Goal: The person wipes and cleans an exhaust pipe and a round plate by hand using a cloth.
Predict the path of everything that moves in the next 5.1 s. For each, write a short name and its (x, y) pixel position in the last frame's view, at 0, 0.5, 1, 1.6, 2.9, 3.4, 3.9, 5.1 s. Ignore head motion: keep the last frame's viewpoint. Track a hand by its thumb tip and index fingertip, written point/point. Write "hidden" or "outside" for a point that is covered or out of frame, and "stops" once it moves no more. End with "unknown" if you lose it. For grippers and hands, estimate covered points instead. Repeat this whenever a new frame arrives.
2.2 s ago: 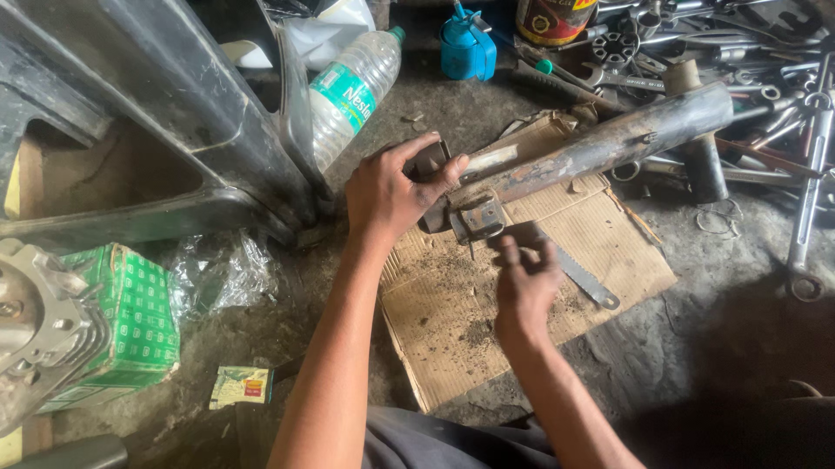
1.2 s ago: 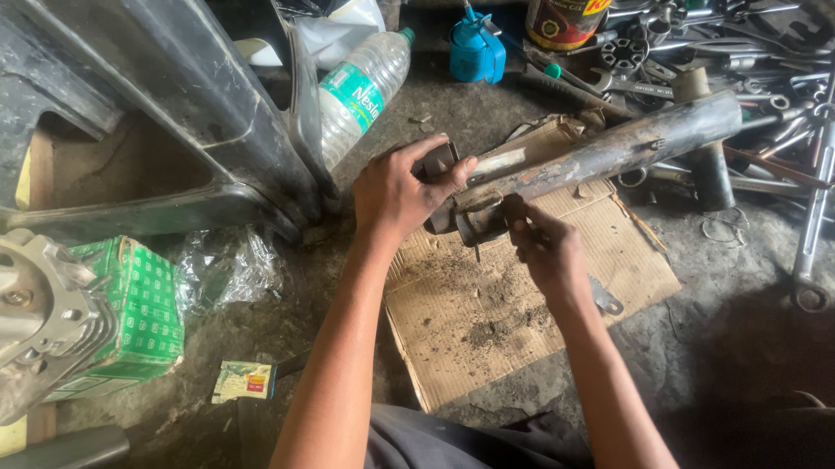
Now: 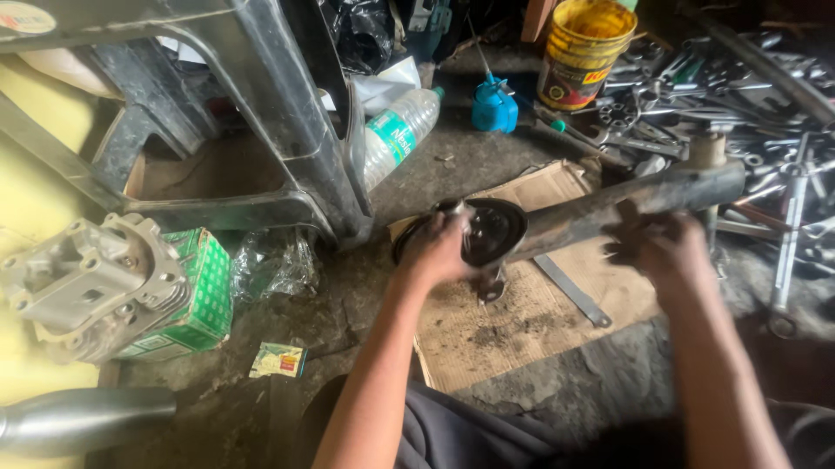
metal pipe with attached round plate: (574, 219) (578, 229) (571, 235) (581, 227) (586, 253) (584, 260) (587, 266) (620, 284)
small dark abrasive cloth: (629, 232) (709, 226) (696, 210) hidden hidden (665, 207) (564, 228) (632, 286)
left hand: (492, 281)/(469, 206) (456, 286)/(468, 235) (486, 301)/(489, 245) (409, 241)/(414, 244) (380, 188)/(395, 218) (420, 180)/(427, 218) (474, 186)/(461, 225) (500, 259)/(489, 293)
right hand: (640, 222)/(632, 219) (706, 207)/(708, 228) (680, 225)/(682, 211) (700, 234)/(704, 239) (700, 255)/(679, 241) (644, 212)/(638, 207) (569, 236)/(557, 226) (642, 296)/(619, 282)

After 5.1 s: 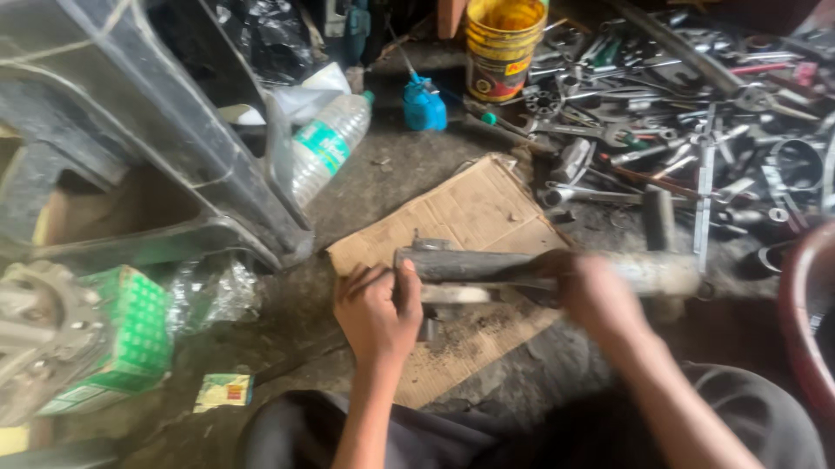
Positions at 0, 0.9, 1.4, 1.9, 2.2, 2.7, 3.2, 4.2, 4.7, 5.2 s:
metal pipe with attached round plate: (522, 268) (511, 294) (518, 288) (533, 290) (524, 286) (527, 291) stops
small dark abrasive cloth: (555, 267) (556, 280) (500, 282) (445, 288) (461, 285) (422, 287) (440, 284) (407, 291) stops
left hand: (406, 261)/(405, 296) (388, 327)/(370, 313) (384, 342)/(368, 315) (385, 316)/(347, 300) (362, 315)/(334, 291) (366, 316)/(339, 289) (360, 318)/(343, 286) (362, 316)/(352, 287) (362, 318)/(353, 291) (364, 320)/(355, 295)
right hand: (563, 275)/(543, 265) (538, 287)/(559, 274) (499, 299)/(479, 282) (453, 308)/(437, 294) (458, 292)/(441, 282) (430, 309)/(406, 290) (441, 295)/(420, 285) (420, 304)/(410, 276) (414, 304)/(418, 291) (402, 297)/(403, 283)

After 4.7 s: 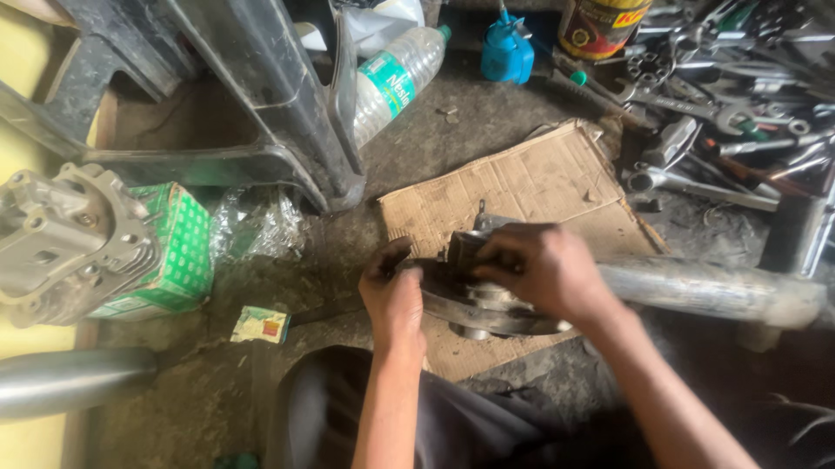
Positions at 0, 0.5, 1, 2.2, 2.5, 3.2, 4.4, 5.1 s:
metal pipe with attached round plate: (611, 280) (612, 282) (611, 278) (591, 268) (602, 269) (597, 257) (602, 250) (476, 243)
small dark abrasive cloth: (480, 255) (478, 253) (500, 246) (635, 264) (561, 260) (593, 250) hidden hidden
left hand: (417, 273)/(411, 242) (418, 276)/(411, 247) (415, 277)/(408, 249) (417, 263)/(409, 237) (417, 265)/(411, 237) (524, 248)/(504, 271) (504, 252)/(488, 278) (344, 254)/(344, 267)
right hand: (482, 270)/(489, 256) (473, 260)/(477, 245) (507, 260)/(517, 259) (597, 269)/(654, 205) (531, 272)/(585, 186) (555, 259)/(588, 212) (810, 183)/outside (683, 150)/(677, 153)

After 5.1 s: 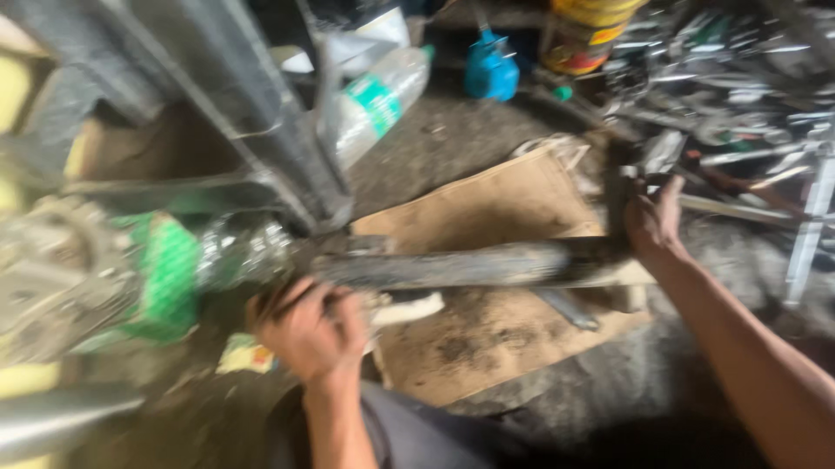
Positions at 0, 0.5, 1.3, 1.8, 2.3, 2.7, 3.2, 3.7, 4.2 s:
metal pipe with attached round plate: (470, 267) (462, 274) (466, 280) (471, 286) (489, 285) (474, 296) (469, 290) (468, 274) (480, 291)
small dark abrasive cloth: hidden (488, 259) (523, 259) (487, 274) (458, 275) (500, 277) (573, 278) (450, 277) (410, 288)
left hand: (340, 286)/(340, 297) (344, 267)/(339, 273) (365, 311)/(349, 325) (377, 314)/(371, 338) (373, 305)/(374, 311) (375, 312)/(375, 315) (374, 334)/(368, 344) (363, 324)/(365, 333) (382, 326)/(372, 334)
right hand: (668, 174)/(663, 176) (497, 257)/(494, 232) (498, 279)/(511, 247) (467, 289)/(479, 250) (442, 292)/(449, 256) (467, 286)/(478, 261) (565, 284)/(562, 252) (435, 273)/(450, 273) (396, 294)/(408, 276)

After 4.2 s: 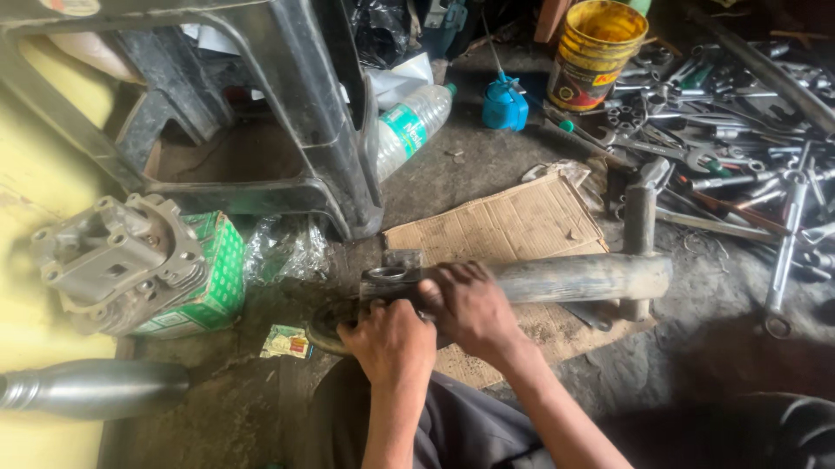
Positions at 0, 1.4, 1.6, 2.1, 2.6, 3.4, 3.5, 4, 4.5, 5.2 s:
metal pipe with attached round plate: (502, 283) (508, 270) (506, 272) (507, 268) (505, 263) (509, 266) (507, 265) (506, 267) (512, 273) (516, 270)
small dark abrasive cloth: (441, 283) hidden hidden hidden hidden (586, 275) (599, 271) (613, 266) hidden hidden
left hand: (417, 317)/(409, 326) (414, 267)/(408, 268) (417, 265)/(410, 264) (414, 257)/(409, 261) (412, 258)/(413, 260) (413, 254)/(416, 259) (413, 254)/(416, 259) (413, 255)/(416, 258) (415, 261)/(417, 265) (419, 260)/(421, 264)
right hand: (430, 286)/(437, 274) (559, 272)/(589, 248) (561, 270)/(576, 252) (581, 260)/(609, 240) (613, 240)/(647, 231) (571, 266)/(613, 261) (591, 258)/(632, 256) (597, 253)/(642, 244) (766, 239)/(824, 209) (754, 246)/(787, 213)

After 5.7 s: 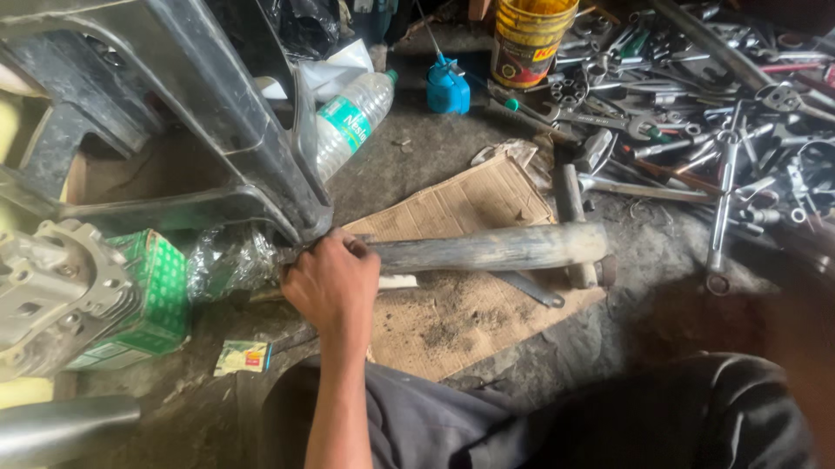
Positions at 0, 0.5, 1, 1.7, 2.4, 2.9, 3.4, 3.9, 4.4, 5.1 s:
metal pipe with attached round plate: (454, 253) (453, 252) (451, 253) (455, 255) (453, 251) (452, 248) (449, 246) (442, 232) (429, 227) (423, 225)
small dark abrasive cloth: hidden (586, 219) (507, 243) (577, 255) (615, 249) (566, 251) (579, 240) (598, 254) (618, 192) (476, 360)
left hand: (351, 245)/(350, 247) (353, 244)/(352, 247) (355, 246)/(358, 251) (355, 247)/(358, 250) (350, 246)/(355, 249) (351, 242)/(356, 246) (348, 241)/(348, 241) (344, 191)/(343, 196) (359, 176)/(348, 196) (366, 163)/(358, 196)
right hand: (712, 205)/(735, 159) (566, 228)/(594, 179) (520, 242)/(508, 234) (584, 243)/(581, 238) (635, 245)/(616, 233) (571, 250)/(564, 250) (584, 240)/(597, 229) (605, 239)/(612, 235) (607, 202)/(605, 193) (522, 300)/(517, 264)

